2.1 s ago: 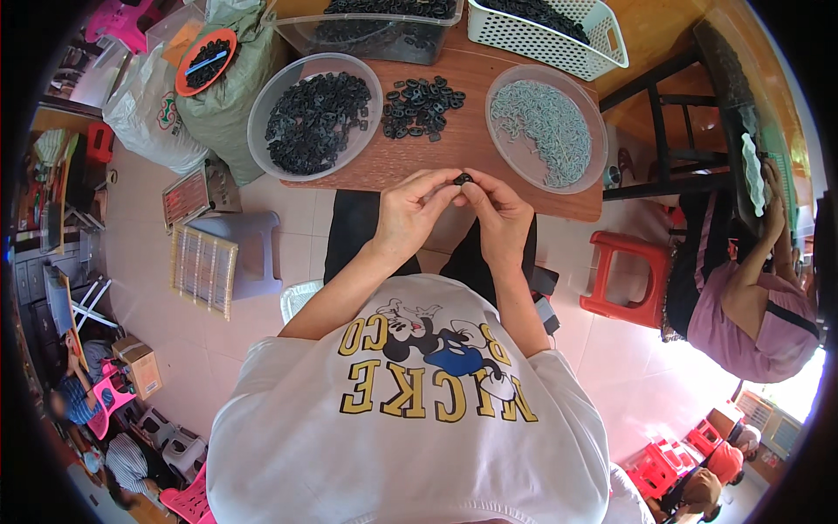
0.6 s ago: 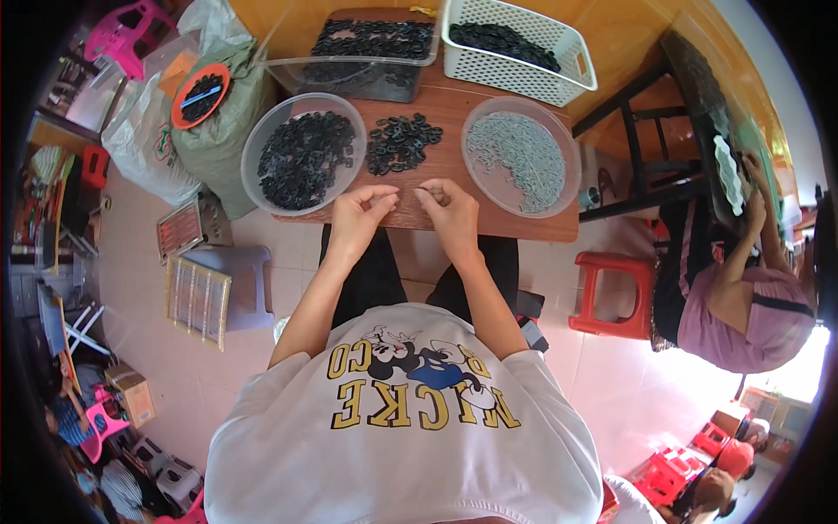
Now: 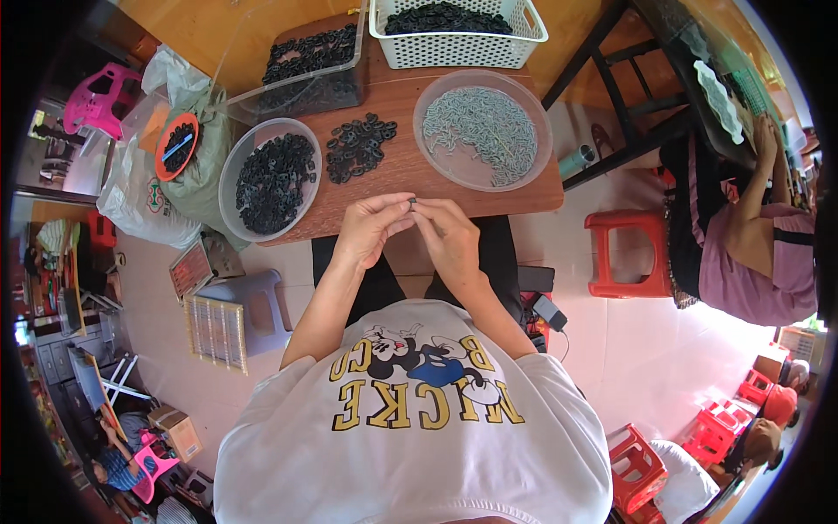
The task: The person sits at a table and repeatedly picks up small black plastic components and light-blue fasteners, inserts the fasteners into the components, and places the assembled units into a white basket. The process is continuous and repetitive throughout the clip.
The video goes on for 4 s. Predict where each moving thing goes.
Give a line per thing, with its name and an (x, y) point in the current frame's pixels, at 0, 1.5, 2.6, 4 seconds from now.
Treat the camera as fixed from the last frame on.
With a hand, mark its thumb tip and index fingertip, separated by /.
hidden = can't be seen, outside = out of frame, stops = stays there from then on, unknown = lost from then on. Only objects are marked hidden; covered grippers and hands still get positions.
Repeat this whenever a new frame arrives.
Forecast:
small black plastic component: (412, 203) (474, 215) (480, 210) (410, 199)
light-blue fastener: hidden hidden (471, 148) (404, 198)
left hand: (404, 204)/(411, 197) (456, 144)/(460, 139) (466, 148)/(468, 146) (396, 202)/(402, 188)
right hand: (418, 215)/(421, 204) (479, 218)/(478, 213) (485, 213)/(484, 208) (417, 204)/(415, 197)

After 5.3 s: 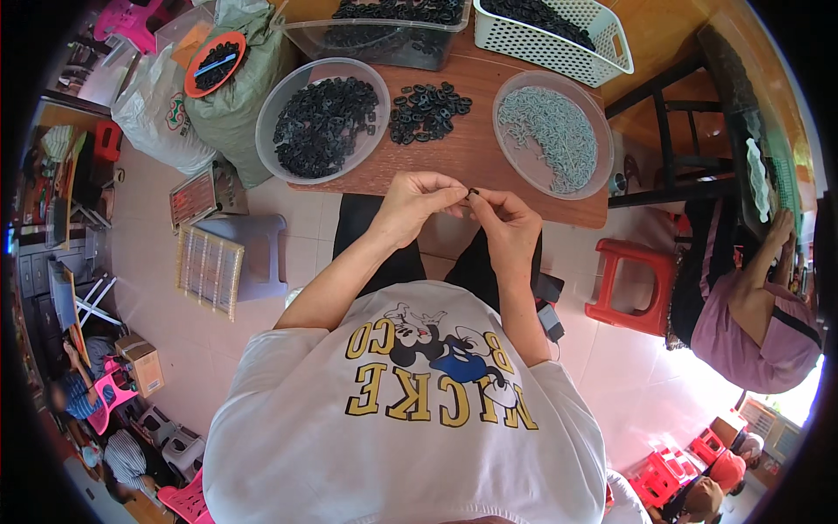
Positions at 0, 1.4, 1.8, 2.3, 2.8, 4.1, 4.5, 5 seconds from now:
small black plastic component: (473, 193) (472, 190) (475, 191) (470, 190) (470, 188) (471, 192) (473, 196) (483, 163)
oval black plastic component: hidden (460, 176) (451, 177) (456, 180) (467, 180) (470, 190) (473, 193) (483, 163)
left hand: (459, 192)/(464, 191) (448, 182)/(455, 167) (449, 183)/(457, 164) (448, 189)/(457, 169) (457, 186)/(462, 172) (457, 205)/(466, 181) (460, 206)/(469, 184) (475, 159)/(479, 152)
right hand: (475, 199)/(475, 195) (478, 193)/(479, 185) (480, 194)/(479, 186) (473, 196)/(473, 188) (473, 195)/(479, 172) (472, 203)/(476, 180) (474, 205)/(479, 186) (493, 202)/(504, 181)

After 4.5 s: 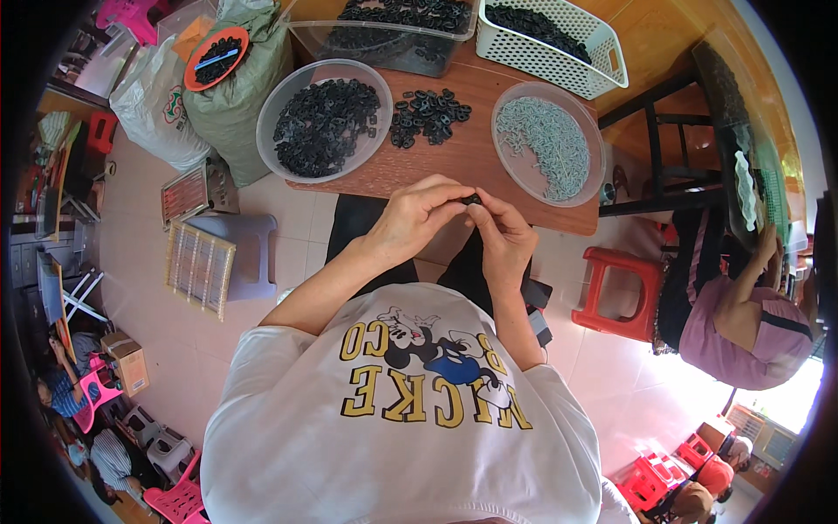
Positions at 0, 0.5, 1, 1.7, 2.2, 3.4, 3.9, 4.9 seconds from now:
small black plastic component: (471, 200) (482, 169) hidden hidden hidden hidden hidden hidden
oval black plastic component: (471, 198) (482, 169) hidden hidden hidden hidden hidden hidden
small black plastic component: hidden hidden hidden (435, 145) hidden (508, 234) (516, 228) (505, 194)
left hand: (459, 210)/(469, 189) (474, 165)/(478, 158) (529, 31)/(524, 10) (393, 194)/(398, 186) (445, 174)/(449, 168) (517, 150)/(518, 146) (519, 153)/(515, 149) (491, 181)/(498, 187)
right hand: (472, 209)/(477, 192) (490, 207)/(500, 187) (455, 179)/(454, 166) (439, 152)/(442, 144) (450, 193)/(451, 192) (515, 235)/(515, 228) (523, 233)/(523, 225) (509, 202)/(508, 190)

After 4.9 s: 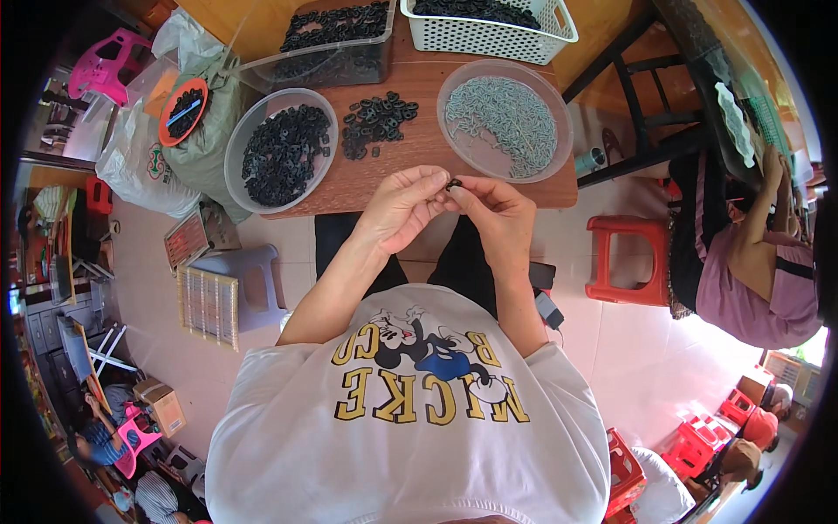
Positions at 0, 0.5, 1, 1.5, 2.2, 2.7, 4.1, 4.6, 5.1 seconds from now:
small black plastic component: (454, 183) (456, 189) (448, 186) (440, 194) (426, 200) (429, 204) (432, 199) (425, 191) (417, 200)
oval black plastic component: hidden hidden hidden hidden hidden hidden hidden (391, 166) (415, 180)
light-blue fastener: (448, 187) hidden hidden hidden hidden hidden (424, 195) (420, 185) (420, 195)
left hand: (437, 173)/(446, 178) (440, 184)/(448, 183) (432, 183)/(441, 182) (426, 197)/(435, 196) (405, 192)/(418, 191) (413, 204)/(423, 201) (365, 159)/(363, 145) (382, 167)/(385, 158) (399, 181)/(407, 174)
right hand: (459, 190)/(458, 179) (458, 197)/(459, 188) (452, 194)/(454, 186) (442, 202)/(442, 196) (432, 205)/(430, 196) (434, 208)/(432, 202) (436, 204)/(437, 198) (431, 195)/(428, 185) (424, 201)/(424, 196)

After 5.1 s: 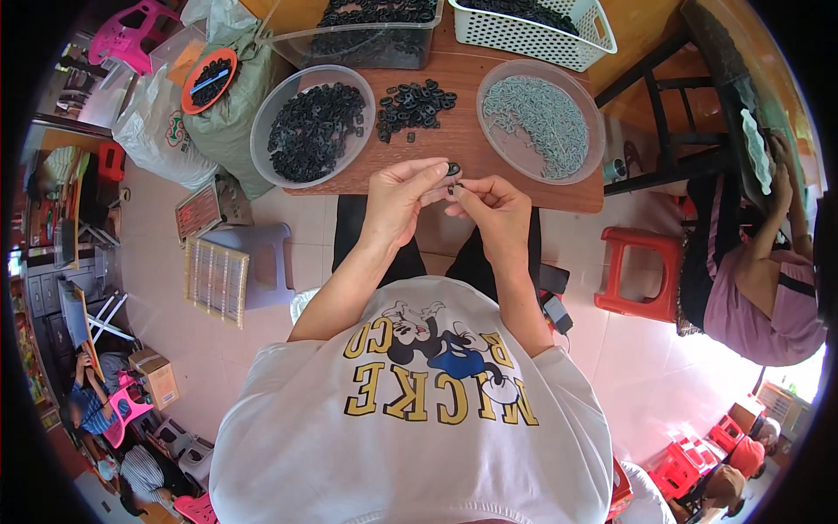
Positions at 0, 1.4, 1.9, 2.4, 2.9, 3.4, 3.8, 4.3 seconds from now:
oval black plastic component: (452, 169) (459, 181) (457, 185) (460, 187) (464, 188) hidden hidden hidden
left hand: (437, 168)/(444, 162) (448, 200)/(455, 175) (449, 203)/(454, 178) (448, 201)/(452, 180) (454, 199)/(460, 181) (505, 32)/(503, 28) (473, 29)/(475, 19) (445, 137)/(447, 131)
right hand: (460, 190)/(459, 186) (464, 196)/(463, 172) (464, 198)/(464, 173) (465, 198)/(462, 179) (470, 198)/(468, 182) (479, 192)/(482, 171) (422, 146)/(423, 135) (423, 160)/(424, 152)

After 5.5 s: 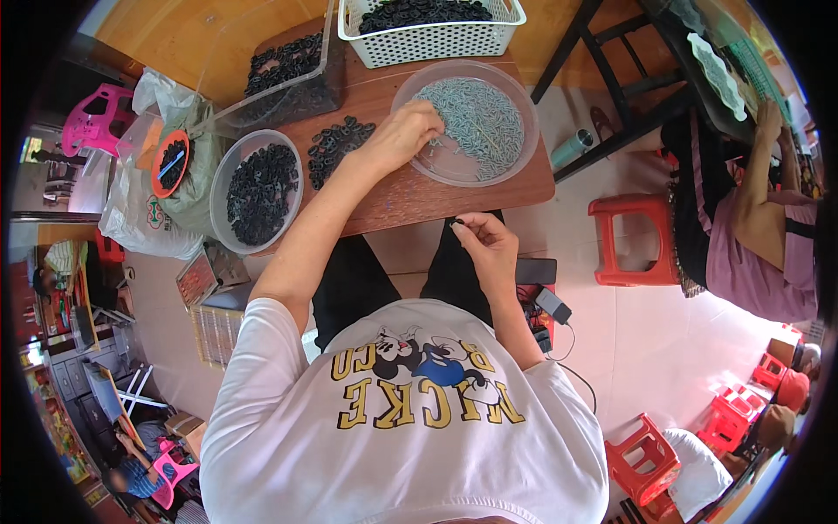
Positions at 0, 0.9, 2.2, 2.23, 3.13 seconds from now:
small black plastic component: (457, 221) (458, 205) (405, 209) stops
light-blue fastener: hidden (428, 164) (402, 213) (402, 213) hidden
left hand: (437, 134)/(437, 131) (431, 147)/(438, 142) (388, 201)/(399, 202) (388, 200)/(398, 201) (392, 210)/(399, 208)
right hand: (458, 228)/(459, 221) (460, 210)/(460, 203) (414, 215)/(411, 201) stops

